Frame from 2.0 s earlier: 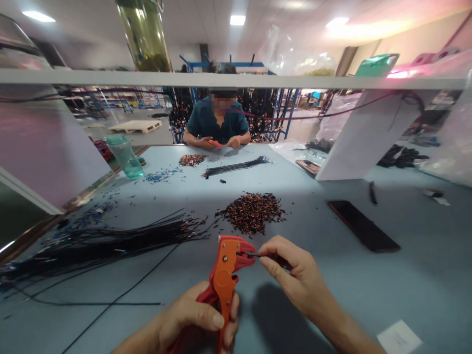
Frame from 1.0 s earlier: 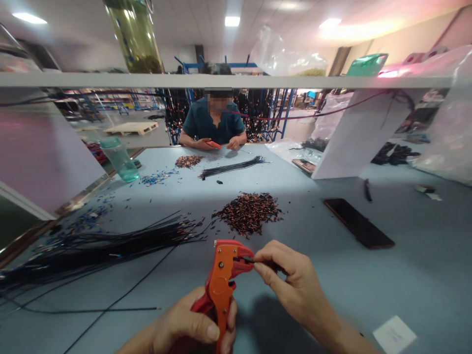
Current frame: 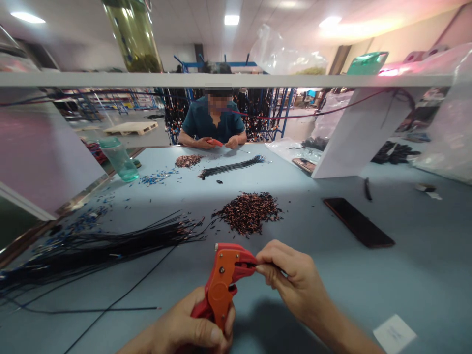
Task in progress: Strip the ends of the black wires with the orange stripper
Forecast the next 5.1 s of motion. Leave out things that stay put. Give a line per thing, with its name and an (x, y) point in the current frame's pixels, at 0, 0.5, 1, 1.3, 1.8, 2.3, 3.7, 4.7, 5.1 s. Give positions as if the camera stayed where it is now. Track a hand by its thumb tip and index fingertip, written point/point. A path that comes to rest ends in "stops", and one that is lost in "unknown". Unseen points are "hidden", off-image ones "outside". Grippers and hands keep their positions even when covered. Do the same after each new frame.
orange and red wire stripper: (219, 292) (218, 292) (219, 291) (221, 291) (220, 288) (203, 266) (240, 307) stops
single black wire: (257, 264) (258, 262) (257, 261) (257, 261) (255, 259) (256, 254) hidden hidden hidden
left hand: (219, 341)/(225, 335) (223, 333)/(219, 336) (226, 330)/(219, 334) (230, 325)/(221, 336) (225, 325)/(220, 327) (213, 290)/(219, 283) (221, 304)/(228, 288) (217, 307)/(227, 291) (216, 308)/(228, 290)
right hand: (259, 262)/(257, 274) (260, 262)/(257, 274) (259, 262)/(257, 274) (259, 263)/(257, 275) (257, 261)/(254, 270) (260, 257)/(258, 265) (242, 290)/(248, 291) (239, 298)/(251, 308) (239, 298)/(251, 309)

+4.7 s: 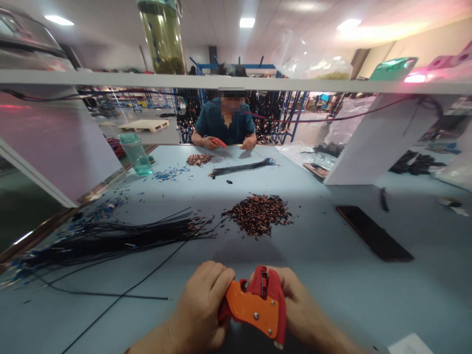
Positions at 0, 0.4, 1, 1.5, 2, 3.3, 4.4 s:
orange and red wire stripper: (249, 305) (248, 305) (247, 305) (242, 292) (205, 252) (218, 262) (227, 282)
single black wire: hidden hidden hidden hidden (262, 259) (262, 248) (266, 259)
left hand: (226, 302)/(237, 288) (225, 303)/(238, 287) (221, 305)/(234, 303) (226, 300)/(224, 310) (221, 271)/(222, 266) (220, 287)/(230, 282) (219, 328)/(237, 318)
right hand: (250, 295)/(261, 307) (250, 296)/(261, 308) (250, 299)/(258, 307) (249, 295)/(251, 308) (264, 263)/(260, 268) (265, 250)/(261, 257) (272, 262)/(267, 270)

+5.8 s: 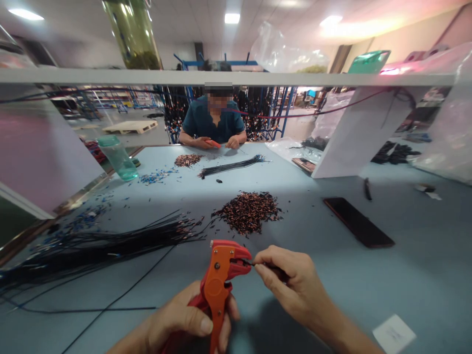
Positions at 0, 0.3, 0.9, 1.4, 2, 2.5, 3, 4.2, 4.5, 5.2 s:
orange and red wire stripper: (215, 288) (216, 293) (216, 290) (216, 291) (217, 293) (217, 297) (217, 300) (209, 275) (216, 283) (235, 300)
left hand: (211, 331)/(237, 317) (210, 338)/(236, 322) (212, 334)/(235, 312) (213, 334)/(231, 321) (221, 332)/(218, 336) (227, 334)/(217, 340) (229, 330)/(211, 349) (217, 310)/(225, 293) (216, 325)/(229, 308) unknown
right hand: (261, 266)/(257, 278) (258, 266)/(254, 277) (260, 266)/(257, 280) (259, 265)/(258, 281) (259, 266)/(258, 281) (260, 265)/(256, 281) (260, 267)/(256, 281) (255, 262)/(255, 274) (254, 266)/(252, 277) (247, 267)/(250, 278)

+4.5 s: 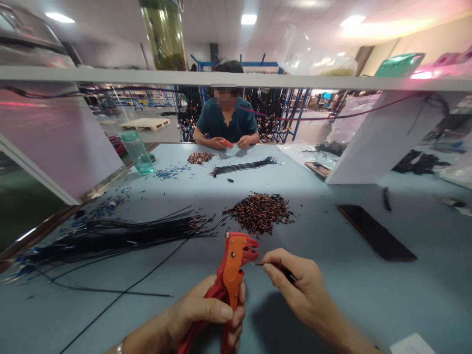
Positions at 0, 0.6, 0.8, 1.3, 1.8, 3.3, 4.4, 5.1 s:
orange and red wire stripper: (229, 277) (246, 296) (251, 301) (253, 303) (253, 306) (218, 269) (246, 288) (234, 271)
single black wire: (262, 264) (263, 262) (252, 269) hidden hidden (258, 265) hidden (265, 246)
right hand: (267, 265)/(264, 275) (259, 265)/(261, 276) (256, 277)/(259, 281) (251, 291)/(262, 296) (246, 298)/(258, 300) (262, 265)/(260, 272) (266, 259)/(263, 266) (275, 247)/(265, 250)

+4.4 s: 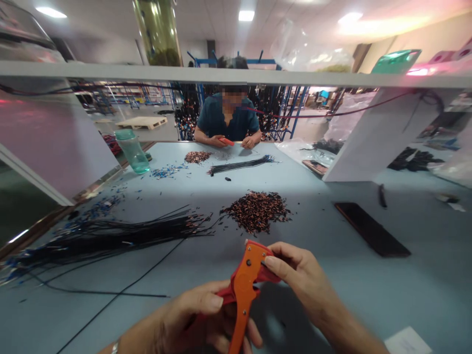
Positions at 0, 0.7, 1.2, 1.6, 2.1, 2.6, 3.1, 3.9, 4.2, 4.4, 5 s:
orange and red wire stripper: (243, 287) (231, 271) (231, 273) (231, 274) (232, 278) (232, 279) (231, 280) (231, 284) (229, 285) (228, 282) (218, 260)
single black wire: hidden (262, 245) (265, 249) (266, 250) (267, 254) (268, 255) (269, 256) (270, 258) (270, 259) (269, 258) (264, 249)
left hand: (225, 312)/(258, 294) (231, 307)/(244, 271) (235, 314)/(247, 280) (236, 320)/(248, 282) (236, 326)/(247, 302) (243, 328)/(242, 309) (244, 328)/(238, 312) (249, 331)/(236, 316) (248, 334)/(232, 320) (247, 327)/(230, 320) (234, 288)/(236, 275)
right hand: (262, 258)/(260, 265) (272, 246)/(262, 249) (273, 253)/(268, 260) (273, 254)/(268, 261) (272, 256)/(269, 266) (273, 258)/(270, 268) (273, 258)/(271, 270) (273, 261)/(268, 270) (274, 262)/(268, 270) (274, 263)/(268, 273) (271, 251)/(266, 257)

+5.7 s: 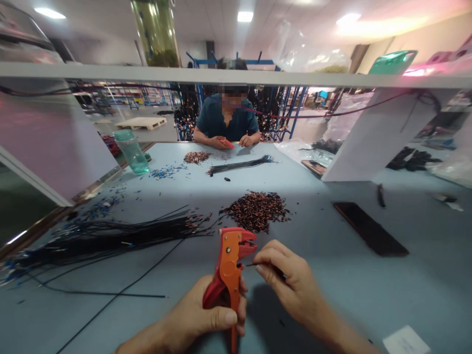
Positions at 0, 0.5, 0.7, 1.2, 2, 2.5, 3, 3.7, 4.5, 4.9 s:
orange and red wire stripper: (228, 274) (228, 274) (229, 275) (231, 278) (232, 280) (218, 262) (216, 268) (213, 267) (227, 277) (237, 294)
single black wire: (253, 265) (259, 259) (262, 256) (269, 252) (267, 253) (258, 260) (259, 260) (261, 264) (259, 263) hidden
left hand: (238, 318)/(244, 294) (238, 319)/(244, 294) (238, 321)/(246, 296) (239, 331)/(248, 303) (239, 334)/(248, 303) (231, 297)/(236, 272) (226, 291)/(233, 280) (225, 293)/(230, 273) (239, 323)/(245, 289) (231, 309)/(244, 283)
right hand: (261, 263)/(255, 272) (265, 260)/(263, 271) (269, 256)/(266, 265) (276, 253)/(276, 267) (276, 255)/(274, 267) (267, 261)/(267, 274) (266, 261)/(268, 275) (268, 264)/(274, 278) (265, 264)/(268, 279) (258, 263)/(263, 276)

